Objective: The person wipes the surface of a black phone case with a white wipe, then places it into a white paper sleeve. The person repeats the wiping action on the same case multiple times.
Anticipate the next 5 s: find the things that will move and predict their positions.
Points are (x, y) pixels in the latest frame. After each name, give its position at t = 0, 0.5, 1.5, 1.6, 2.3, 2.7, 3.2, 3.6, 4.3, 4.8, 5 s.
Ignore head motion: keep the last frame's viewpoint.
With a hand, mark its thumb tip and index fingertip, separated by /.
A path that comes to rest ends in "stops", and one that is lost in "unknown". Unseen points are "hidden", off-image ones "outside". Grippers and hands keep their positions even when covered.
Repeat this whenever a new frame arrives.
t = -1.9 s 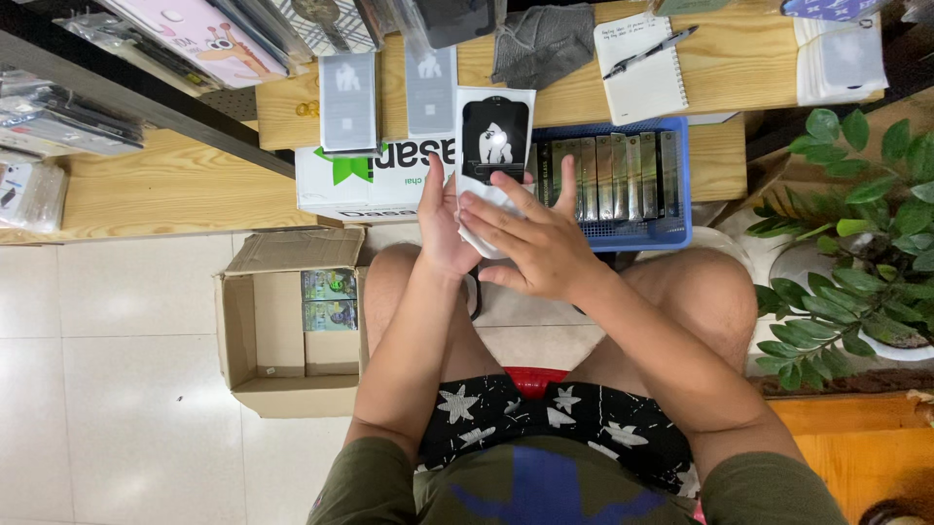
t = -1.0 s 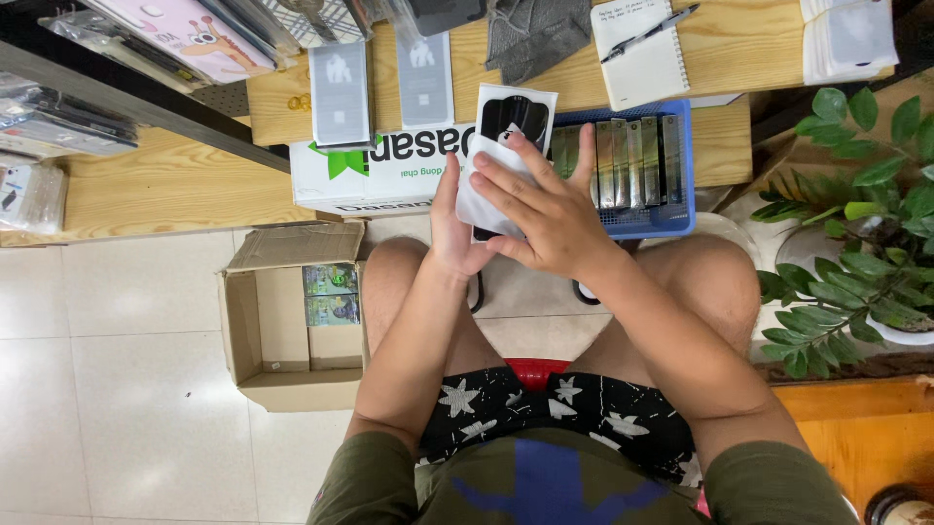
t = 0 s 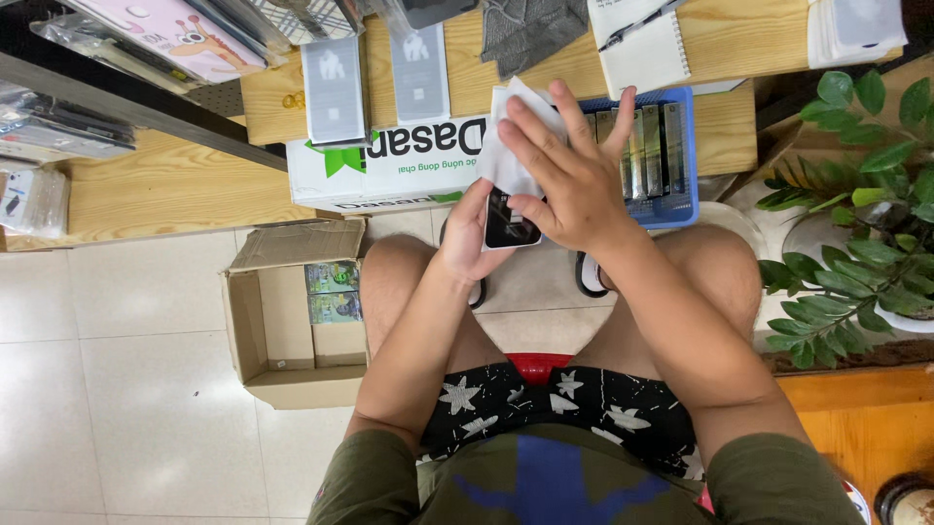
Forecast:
black glass screen protector with gorilla print: (521, 175) (518, 173) (479, 151) (475, 148) (459, 146) (471, 142) (524, 178) (531, 174) (524, 175) (500, 167) (476, 153)
white wipe: (515, 143) (505, 146) (466, 222) (462, 226) (469, 219) (470, 225) (516, 156) (521, 139) (517, 143) (512, 153) (480, 182)
white paper sleeve: (521, 168) (518, 166) (480, 147) (476, 143) (458, 143) (471, 138) (526, 171) (532, 167) (526, 168) (502, 160) (475, 147)
left hand: (489, 176)/(527, 153) (492, 171)/(526, 153) (436, 148)/(499, 155) (434, 145)/(498, 149) (418, 144)/(484, 136) (426, 145)/(493, 140) (493, 170)/(525, 142) (499, 175)/(520, 143) (489, 176)/(516, 145) (464, 164)/(508, 146) (430, 151)/(488, 139)
right hand: (512, 207)/(498, 123) (507, 218)/(498, 129) (476, 287)/(452, 227) (476, 292)/(450, 234) (483, 274)/(463, 223) (482, 277)/(461, 228) (504, 223)/(493, 134) (509, 218)/(499, 126) (504, 214)/(501, 130) (503, 222)/(505, 159) (472, 253)/(459, 184)

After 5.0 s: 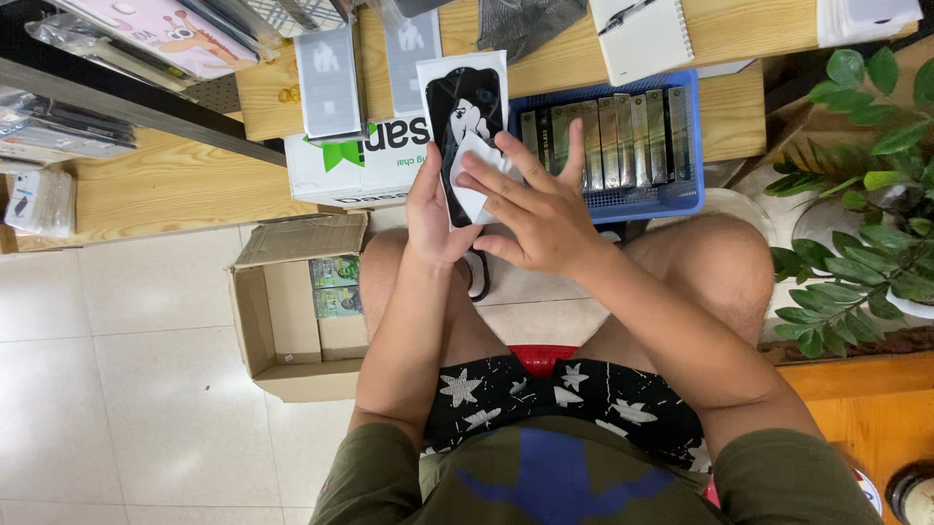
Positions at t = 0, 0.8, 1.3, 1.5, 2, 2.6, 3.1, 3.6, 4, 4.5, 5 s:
black glass screen protector with gorilla print: (471, 144) (456, 134) (436, 130) (435, 130) (441, 132) (498, 153) (429, 127) (484, 142) (525, 159) stops
white wipe: (476, 175) (468, 211) (476, 198) (479, 180) (475, 184) (512, 127) (471, 186) (498, 151) (520, 127) stops
white paper sleeve: (470, 139) (456, 130) (434, 126) (434, 126) (440, 128) (496, 149) (426, 126) (482, 138) (525, 152) (527, 155) (511, 151)
left hand: (424, 143)/(484, 130) (414, 139)/(483, 132) (396, 132)/(458, 109) (398, 134)/(460, 106) (405, 138)/(470, 117) (462, 150)/(508, 125) (392, 139)/(449, 111) (450, 149)/(498, 121) (500, 166)/(520, 130) (506, 172)/(517, 128) (508, 172)/(529, 148)
right hand: (469, 248)/(454, 177) (468, 263)/(448, 213) (475, 251)/(458, 199) (482, 223)/(471, 174) (477, 233)/(462, 175) (497, 191)/(502, 107) (458, 238)/(465, 175) (484, 206)/(496, 125) (513, 198)/(512, 113) (518, 189)/(517, 109) (508, 198)/(513, 108)

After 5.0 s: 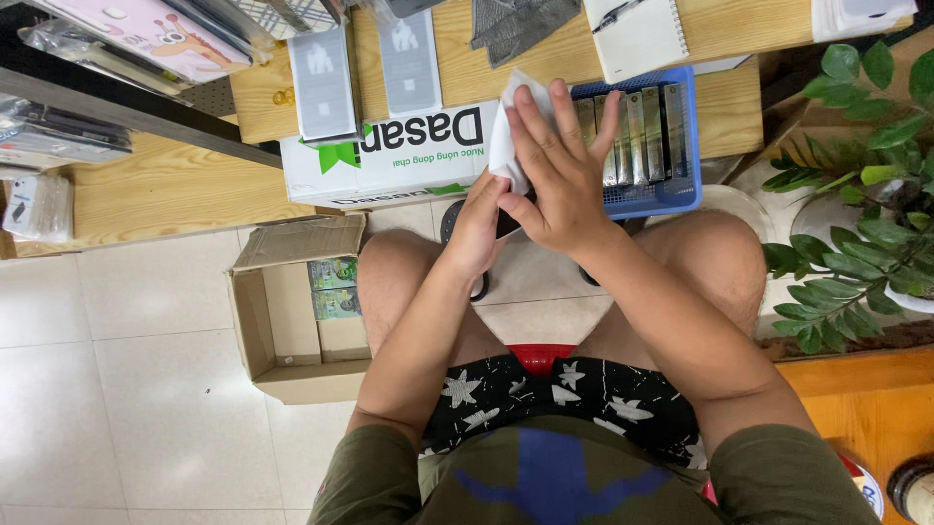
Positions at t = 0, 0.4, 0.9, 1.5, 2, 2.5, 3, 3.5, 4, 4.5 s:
black glass screen protector with gorilla print: (521, 166) (493, 155) (491, 147) (474, 135) (505, 158) (465, 134) (435, 128) (472, 140) (457, 131) (495, 147)
white wipe: (511, 131) (479, 168) (482, 159) (470, 216) (519, 116) (466, 203) (478, 187) (494, 144) (476, 189) (509, 135)
white paper sleeve: (506, 152) (494, 150) (492, 146) (473, 135) (504, 157) (465, 134) (435, 128) (476, 143) (464, 135) (499, 151)
left hand: (504, 173)/(525, 149) (429, 159)/(488, 141) (437, 145)/(489, 129) (435, 144)/(496, 140) (476, 158)/(517, 142) (428, 143)/(485, 136) (400, 136)/(454, 98) (438, 150)/(485, 122) (417, 141)/(485, 117) (460, 158)/(507, 128)
right hand: (503, 199)/(507, 109) (469, 234)/(459, 162) (474, 218)/(460, 146) (476, 261)/(449, 217) (514, 174)/(505, 92) (471, 255)/(447, 207) (481, 241)/(467, 196) (486, 207)/(476, 131) (474, 243)/(453, 189) (503, 186)/(505, 104)

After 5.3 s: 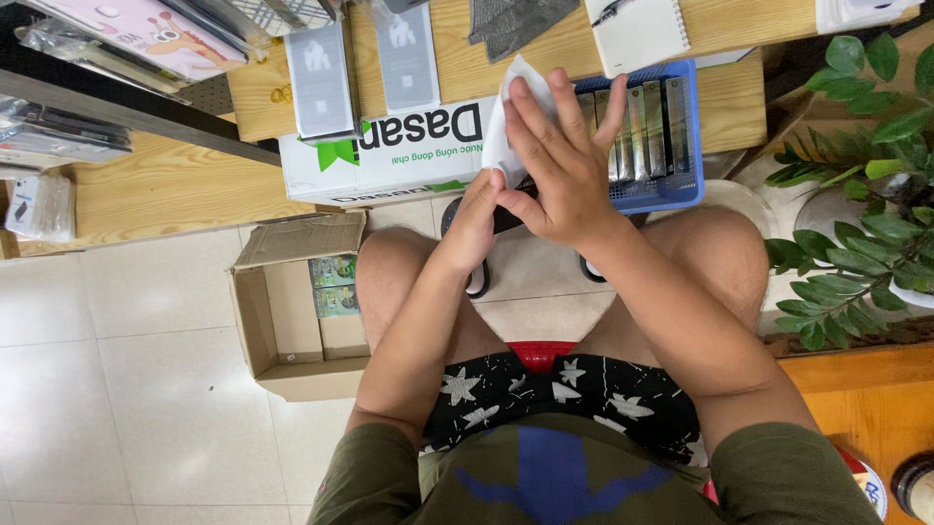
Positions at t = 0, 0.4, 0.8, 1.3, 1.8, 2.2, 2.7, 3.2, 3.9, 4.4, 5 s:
black glass screen protector with gorilla print: (521, 156) (516, 154) (510, 157) (464, 136) (472, 138) (507, 159) (427, 123) (452, 130) (505, 151) (498, 152) (449, 130)
white wipe: (511, 122) (520, 122) (492, 139) (456, 205) (476, 189) (512, 130) (454, 199) (487, 160) (497, 138) (474, 157) (453, 208)
white paper sleeve: (508, 150) (514, 151) (512, 156) (464, 134) (476, 137) (509, 156) (428, 125) (458, 133) (510, 151) (502, 150) (451, 128)
left hand: (495, 171)/(506, 191) (481, 166)/(519, 138) (460, 153)/(511, 125) (408, 136)/(486, 125) (434, 150)/(502, 152) (476, 161)/(522, 162) (391, 129)/(461, 103) (421, 141)/(474, 115) (478, 157)/(499, 118) (432, 147)/(508, 126) (398, 133)/(478, 112)
right hand: (499, 198)/(499, 109) (517, 185)/(525, 92) (490, 214)/(476, 124) (464, 272)/(437, 212) (486, 242)/(454, 181) (512, 180)/(501, 97) (459, 249)/(438, 204) (479, 213)/(471, 138) (488, 216)/(475, 127) (480, 222)/(461, 145) (465, 265)/(443, 215)

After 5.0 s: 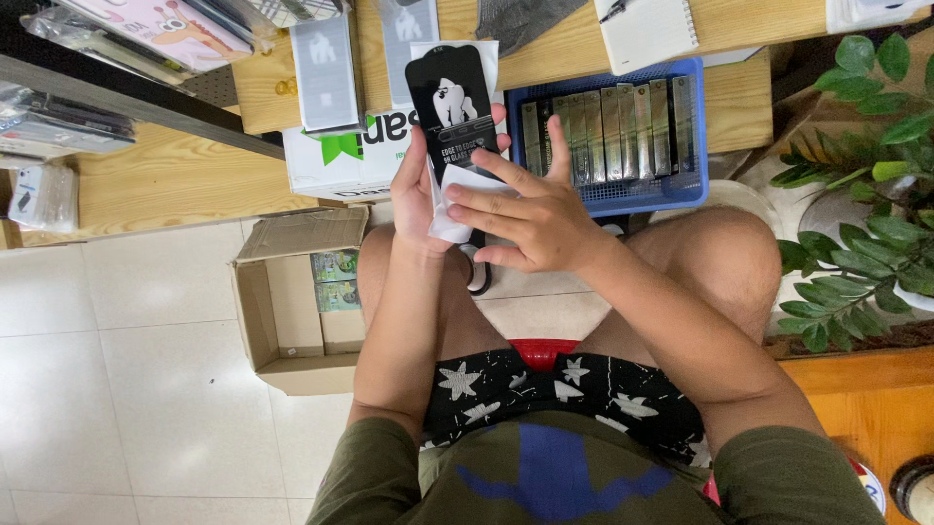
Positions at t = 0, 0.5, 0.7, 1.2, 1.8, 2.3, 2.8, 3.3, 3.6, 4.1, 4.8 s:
black glass screen protector with gorilla print: (457, 125) (458, 124) (440, 120) (474, 132) (439, 119) (509, 146) (524, 152) (464, 131) (437, 118) (427, 130) (463, 139)
white wipe: (460, 204) (463, 201) (472, 190) (487, 152) (465, 188) (512, 125) (514, 120) (462, 191) (460, 194) (537, 135) (538, 114)
white paper sleeve: (458, 124) (459, 123) (443, 120) (477, 132) (438, 115) (511, 142) (489, 135) (465, 128) (438, 115) (429, 126) (469, 133)
left hand: (405, 128)/(486, 108) (420, 129)/(494, 107) (402, 127)/(475, 102) (440, 138)/(497, 116) (411, 133)/(458, 89) (475, 152)/(517, 122) (499, 157)/(522, 128) (414, 128)/(488, 110) (399, 124)/(462, 92) (383, 134)/(435, 109) (416, 137)/(501, 120)
right hand: (471, 262)/(449, 211) (468, 251)/(448, 202) (482, 242)/(461, 189) (493, 210)/(477, 135) (457, 246)/(455, 171) (505, 178)/(523, 89) (500, 177)/(506, 95) (456, 230)/(442, 184) (468, 207)/(451, 194) (568, 127)/(556, 99) (561, 113)/(546, 105)

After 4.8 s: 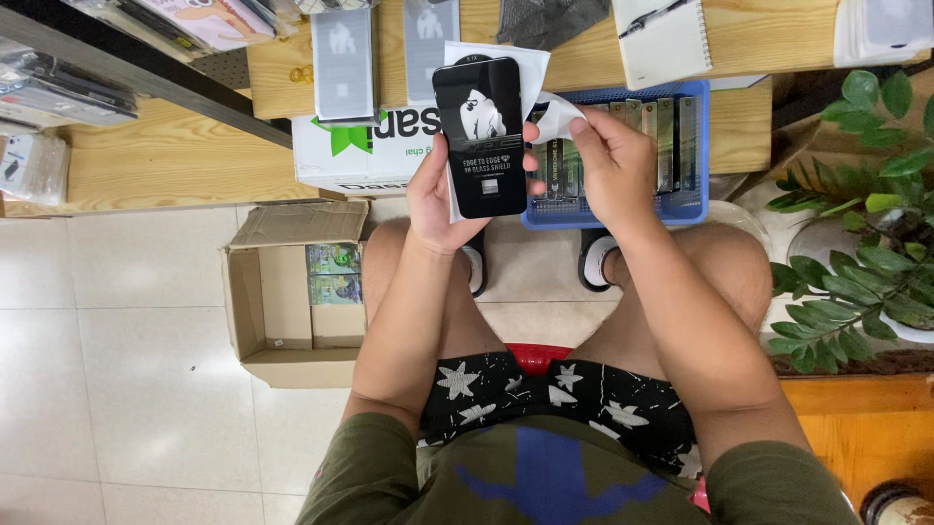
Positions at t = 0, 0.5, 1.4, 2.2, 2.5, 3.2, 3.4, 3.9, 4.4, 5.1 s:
black glass screen protector with gorilla print: (483, 137) (479, 138) (486, 132) (532, 151) (556, 178) (558, 201) (599, 179) (663, 128) (663, 116) (638, 121)
white wipe: (556, 120) (554, 123) (545, 154) (576, 206) (587, 225) (571, 258) (533, 255) (556, 220) hidden hidden
white paper sleeve: (490, 131) (487, 131) (493, 128) (540, 144) (565, 164) (556, 192) (545, 190) (561, 151) (531, 190) (569, 235)
left hand: (437, 132)/(523, 121) (426, 130)/(527, 124) (445, 125)/(517, 119) (497, 139)/(560, 137) (526, 154)/(586, 154) (530, 165)/(581, 207) (533, 172)/(587, 188) (537, 162)/(536, 169) (546, 172)/(531, 177) (580, 214)/(583, 210)
right hand: (579, 120)/(564, 111) (580, 122)/(564, 122) (522, 166)/(526, 170) (605, 131)/(603, 86) (620, 121)/(599, 73) (604, 214)/(549, 130) (661, 168)/(583, 109) (753, 66)/(635, 56) (764, 63)/(657, 32) (733, 67)/(653, 12)

